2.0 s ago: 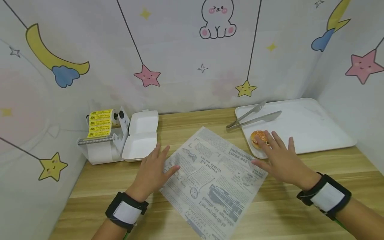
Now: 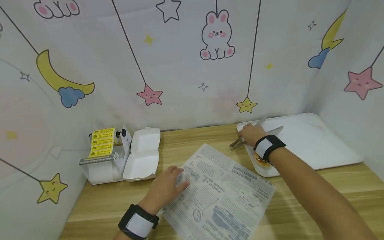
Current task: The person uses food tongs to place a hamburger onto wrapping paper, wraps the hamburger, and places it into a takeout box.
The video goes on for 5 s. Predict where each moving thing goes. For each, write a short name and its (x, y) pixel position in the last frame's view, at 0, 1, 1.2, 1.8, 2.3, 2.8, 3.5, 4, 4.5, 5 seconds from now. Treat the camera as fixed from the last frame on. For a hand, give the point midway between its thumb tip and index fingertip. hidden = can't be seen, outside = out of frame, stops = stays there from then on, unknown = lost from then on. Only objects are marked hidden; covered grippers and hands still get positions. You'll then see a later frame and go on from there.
metal food tongs: (257, 130) (259, 135) (268, 137) (277, 131) (292, 157) (288, 162) (285, 161) (241, 181) (235, 190) (237, 190)
small sesame hamburger: (261, 159) (261, 159) (261, 159) (261, 159) (261, 159) (261, 159) (262, 151) (215, 175) (211, 185) (214, 185)
left hand: (183, 175) (185, 175) (186, 175) (181, 177) (180, 176) (177, 177) (178, 176) (177, 177) (177, 178) (178, 183)
right hand: (238, 139) (253, 131) (258, 137) (284, 142) (301, 163) (295, 169) (294, 169) (254, 187) (247, 196) (250, 197)

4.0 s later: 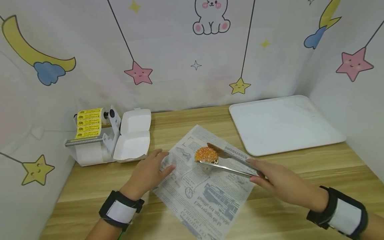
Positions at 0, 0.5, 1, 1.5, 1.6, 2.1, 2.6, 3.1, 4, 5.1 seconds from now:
metal food tongs: (232, 163) (226, 172) (228, 172) (235, 158) (243, 146) (275, 122) (273, 128) (273, 132) stops
small sesame hamburger: (206, 157) (202, 167) (205, 166) stops
left hand: (169, 159) (169, 160) (170, 165) (171, 169) stops
right hand: (243, 169) (237, 177) (240, 178) (249, 164) (255, 153) (279, 132) (277, 135) (276, 138) (229, 178) unknown

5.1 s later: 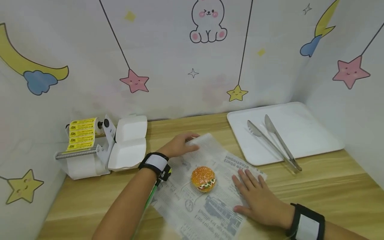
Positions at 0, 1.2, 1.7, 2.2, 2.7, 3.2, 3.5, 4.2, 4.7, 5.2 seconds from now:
newsprint wrapping paper: (207, 188) (208, 196) (207, 196) (207, 197) (207, 195) (208, 196) (208, 190) (207, 190) (209, 189) (210, 188)
left hand: (196, 142) (198, 194) (200, 191) (200, 194) (199, 194) (198, 194) (199, 194) (202, 182) (200, 172) (203, 177)

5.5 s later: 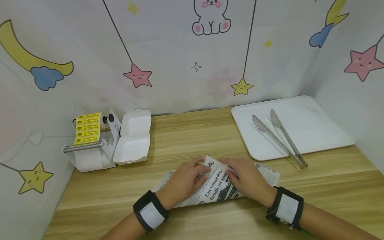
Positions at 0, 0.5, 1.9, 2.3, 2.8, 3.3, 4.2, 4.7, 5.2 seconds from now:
newsprint wrapping paper: (214, 183) (214, 184) (222, 187) stops
left hand: (206, 172) (206, 173) (213, 187) (213, 188) unknown
right hand: (218, 165) (214, 173) (233, 175) (228, 177) (225, 175) (236, 181) (256, 183) (246, 178) (238, 197)

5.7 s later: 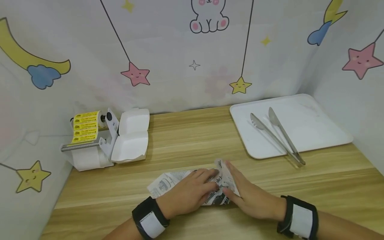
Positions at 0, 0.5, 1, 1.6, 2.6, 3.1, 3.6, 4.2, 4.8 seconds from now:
newsprint wrapping paper: (215, 187) (209, 186) (210, 187) (206, 187) (202, 188) (204, 189) (205, 189) (196, 190) (193, 190)
left hand: (211, 189) (207, 190) (209, 190) (207, 185) (194, 180) (199, 182) (200, 186) (168, 173) (162, 180)
right hand: (221, 174) (211, 176) (216, 168) (209, 180) (208, 184) stops

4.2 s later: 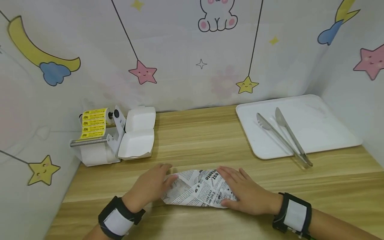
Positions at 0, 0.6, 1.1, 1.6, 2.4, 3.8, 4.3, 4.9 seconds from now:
newsprint wrapping paper: (201, 189) (198, 188) (211, 187) (216, 189) (221, 188) (220, 188) (221, 188) (225, 189)
left hand: (174, 171) (168, 178) (193, 171) unknown

